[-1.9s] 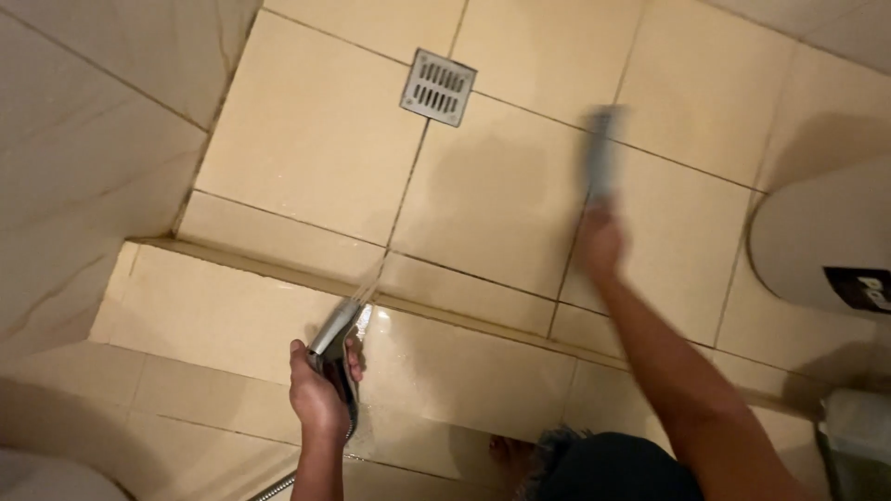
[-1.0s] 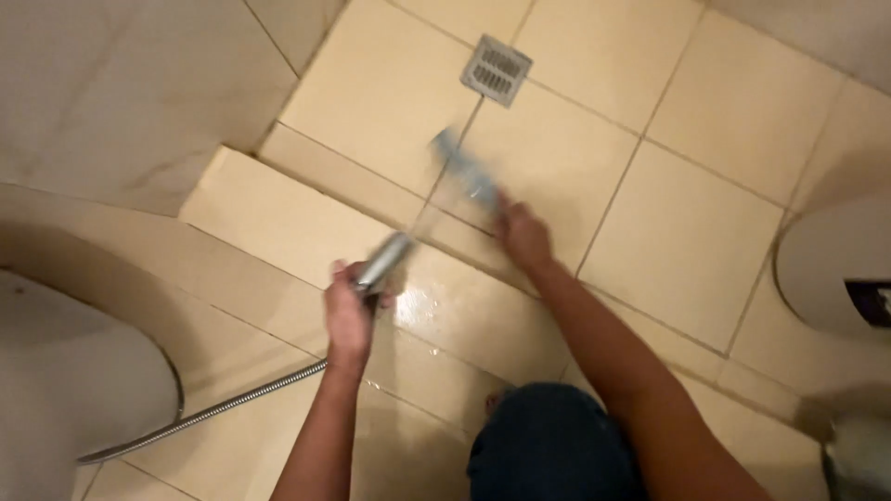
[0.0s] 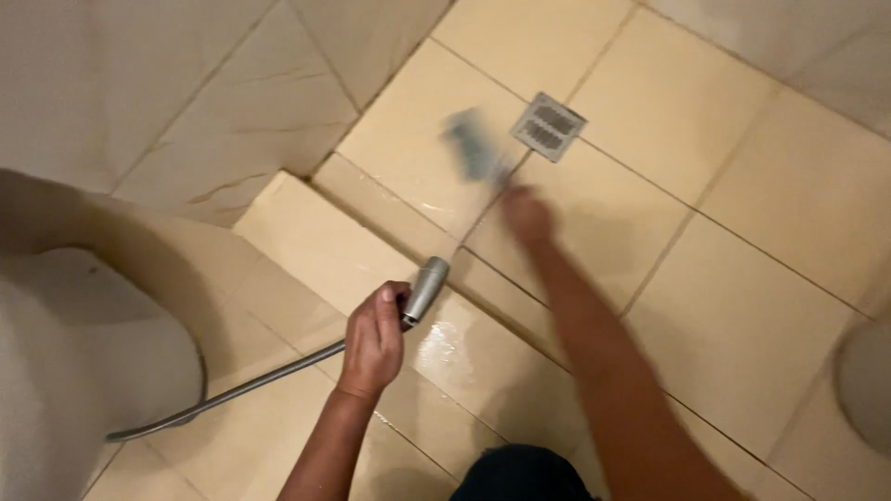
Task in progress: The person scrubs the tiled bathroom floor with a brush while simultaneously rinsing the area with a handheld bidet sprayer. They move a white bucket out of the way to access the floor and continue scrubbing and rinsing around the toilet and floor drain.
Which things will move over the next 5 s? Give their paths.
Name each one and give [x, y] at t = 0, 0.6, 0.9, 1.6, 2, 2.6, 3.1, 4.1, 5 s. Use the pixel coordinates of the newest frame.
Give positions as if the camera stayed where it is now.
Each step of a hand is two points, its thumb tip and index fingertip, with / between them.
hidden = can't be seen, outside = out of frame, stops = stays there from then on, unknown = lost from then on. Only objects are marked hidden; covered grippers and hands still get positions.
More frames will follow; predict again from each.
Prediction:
gray-blue scrub brush: [477, 149] [508, 184] [482, 272] [707, 256] [471, 254] [368, 225] [516, 214] [523, 228] [529, 187]
chrome handheld bidet sprayer: [423, 292] [413, 296] [379, 298] [391, 326] [370, 293] [313, 299] [394, 336] [400, 305] [390, 284]
left hand: [383, 288]/[412, 289] [371, 292]/[402, 293] [340, 301]/[372, 300] [353, 317]/[385, 326] [334, 291]/[366, 301] [273, 308]/[309, 311] [365, 329]/[384, 344] [359, 297]/[391, 307] [345, 281]/[388, 288]
right hand: [516, 204]/[518, 191] [525, 221]/[538, 200] [524, 307]/[516, 283] [709, 308]/[719, 302] [507, 289]/[503, 258] [405, 255]/[404, 223] [531, 260]/[540, 241] [566, 254]/[571, 237] [564, 217]/[571, 211]

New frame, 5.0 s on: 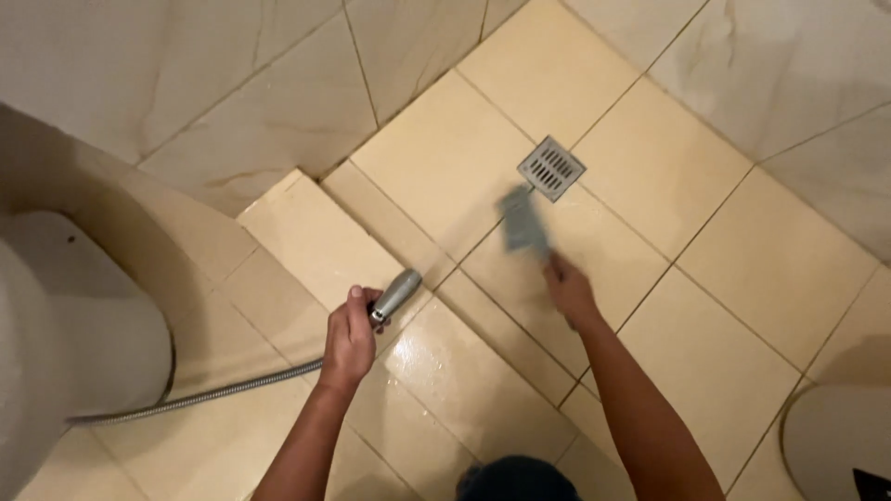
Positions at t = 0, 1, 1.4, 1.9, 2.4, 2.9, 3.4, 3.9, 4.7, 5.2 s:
gray-blue scrub brush: [525, 224] [536, 179] [493, 132] [387, 194] [641, 175] [673, 270] [560, 385] [565, 295] [596, 304] [510, 218]
chrome handheld bidet sprayer: [393, 298] [357, 266] [359, 252] [352, 252] [378, 274] [401, 325] [403, 347] [380, 346] [329, 325] [327, 326]
left hand: [351, 289]/[389, 301] [318, 264]/[359, 273] [319, 245]/[357, 251] [308, 249]/[350, 257] [341, 256]/[385, 279] [369, 302]/[398, 330] [377, 321]/[400, 357] [353, 332]/[385, 362] [299, 319]/[346, 332] [288, 323]/[342, 320]
right hand: [555, 257]/[560, 252] [545, 225]/[545, 215] [502, 167]/[511, 159] [424, 228]/[430, 223] [609, 215]/[622, 209] [663, 314]/[657, 329] [605, 430]/[607, 402] [584, 349]/[597, 325] [609, 363]/[606, 350] [546, 251]/[547, 238]

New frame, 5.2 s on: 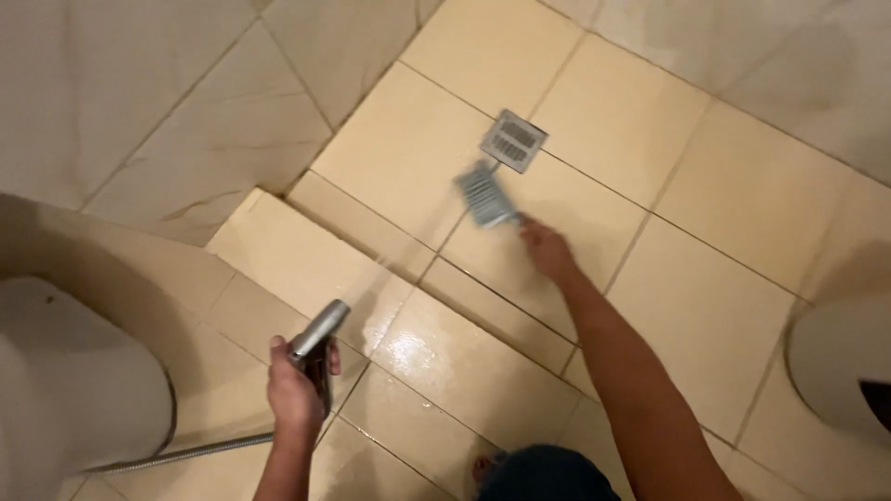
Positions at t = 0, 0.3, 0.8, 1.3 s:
gray-blue scrub brush: [487, 198] [560, 161] [509, 180] [462, 184]
chrome handheld bidet sprayer: [317, 334] [340, 325] [351, 316] [337, 300]
left hand: [277, 338]/[332, 326] [297, 323]/[349, 335] [310, 311]/[360, 329] [294, 299]/[348, 318]
right hand: [528, 224]/[528, 211] [574, 198]/[576, 183] [538, 217]/[542, 196] [508, 202]/[505, 187]

